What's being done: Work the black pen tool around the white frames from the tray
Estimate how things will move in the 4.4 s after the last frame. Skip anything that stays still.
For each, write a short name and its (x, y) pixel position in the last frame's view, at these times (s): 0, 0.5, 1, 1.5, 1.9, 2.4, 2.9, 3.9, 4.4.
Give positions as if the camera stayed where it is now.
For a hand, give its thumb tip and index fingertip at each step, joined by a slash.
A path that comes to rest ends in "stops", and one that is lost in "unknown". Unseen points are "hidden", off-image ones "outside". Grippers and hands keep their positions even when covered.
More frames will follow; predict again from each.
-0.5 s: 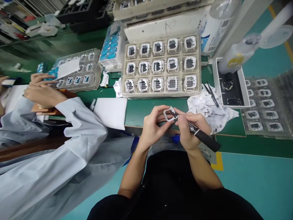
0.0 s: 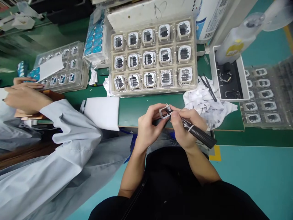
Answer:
black marker pen: (194, 130) (194, 129) (188, 131) (186, 133) (192, 128) (191, 129) (194, 129) (197, 129) (205, 134)
left hand: (169, 118)/(166, 107) (168, 117)/(166, 106) (168, 117)/(166, 106) (170, 117)/(165, 108) (173, 120)/(165, 108) (173, 121)/(165, 108) (174, 121)/(165, 108) (174, 122)/(164, 109) (172, 120)/(161, 106)
right hand: (173, 111)/(172, 117) (173, 111)/(173, 118) (169, 112)/(169, 118) (167, 114)/(167, 119) (170, 111)/(173, 118) (170, 111)/(172, 120) (171, 112)/(172, 120) (176, 115)/(176, 120) (185, 115)/(185, 120)

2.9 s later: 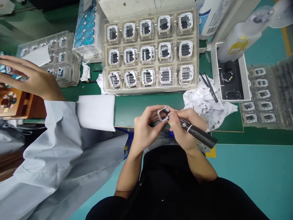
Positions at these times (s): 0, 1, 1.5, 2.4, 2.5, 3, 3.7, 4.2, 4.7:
black marker pen: (194, 131) (198, 132) (206, 137) (218, 136) (218, 136) (212, 136) (200, 130) (199, 130) (195, 133)
white square frame: (164, 114) (162, 114) (160, 112) (163, 92) (164, 89) (166, 76) stops
white square frame: (186, 74) (186, 74) (186, 74) (186, 74) (186, 73) (163, 108) (167, 111) stops
left hand: (173, 121)/(164, 108) (173, 123)/(162, 109) (171, 121)/(159, 105) (182, 79)/(184, 71) (181, 78)/(184, 70) (171, 115)/(164, 98) (168, 114)/(169, 105) stops
right hand: (170, 113)/(171, 121) (176, 117)/(176, 122) (186, 117)/(186, 121) (204, 114)/(203, 120) (204, 115)/(203, 121) (193, 116)/(193, 120) (176, 112)/(177, 116) (175, 112)/(178, 115) (172, 113)/(173, 116)

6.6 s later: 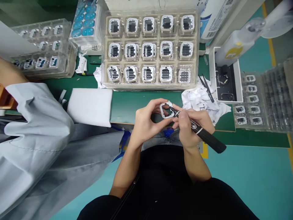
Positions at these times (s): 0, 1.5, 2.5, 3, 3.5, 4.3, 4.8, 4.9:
black marker pen: (201, 131) (196, 135) (194, 139) (177, 132) (199, 139) (199, 134) (201, 138) (201, 137)
white square frame: (167, 110) (165, 110) (186, 74) stops
white square frame: (115, 51) (115, 51) (115, 51) hidden hidden (118, 49) (117, 41) (129, 68)
left hand: (174, 119)/(169, 103) (174, 121)/(166, 103) (189, 85)/(182, 68) (187, 85)/(180, 71) unknown
right hand: (178, 113)/(180, 118) (173, 117)/(177, 119) (182, 123)/(186, 122) (166, 117)/(173, 119) (183, 120)/(186, 121) (185, 116)/(188, 117) (185, 118)/(187, 120) (186, 119)/(188, 120)

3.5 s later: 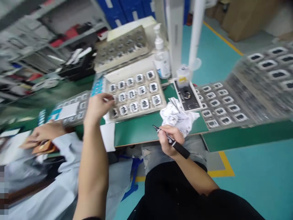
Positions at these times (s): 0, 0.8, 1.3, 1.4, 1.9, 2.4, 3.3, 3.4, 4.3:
black marker pen: (173, 143) (174, 139) (175, 142) (175, 141) (170, 136) (168, 137) (169, 133) (168, 134) (166, 137)
white square frame: hidden (113, 97) (108, 97) (114, 109) (147, 128) stops
right hand: (158, 131)/(159, 131) (161, 128)/(163, 128) (160, 130)/(162, 130) (161, 130)/(163, 130) (155, 127)/(157, 130) (153, 127)/(153, 130) (152, 125)/(154, 130) (152, 126)/(153, 130) (151, 126)/(152, 132)

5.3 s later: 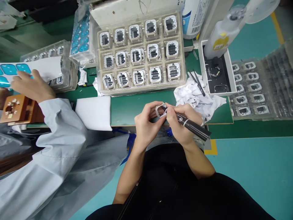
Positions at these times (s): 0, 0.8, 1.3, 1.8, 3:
black marker pen: (188, 123) (189, 124) (188, 124) (191, 126) (196, 126)
white square frame: (161, 111) (160, 112) (160, 111) (160, 111) (106, 64)
left hand: (172, 115)/(162, 105) (174, 117)/(160, 105) (172, 116)/(160, 105) (173, 117)/(159, 105) (121, 69)/(109, 59)
right hand: (168, 107)/(169, 114) (167, 109)/(170, 114) (167, 108)/(169, 115) (168, 110)/(169, 116) (176, 111)/(177, 116)

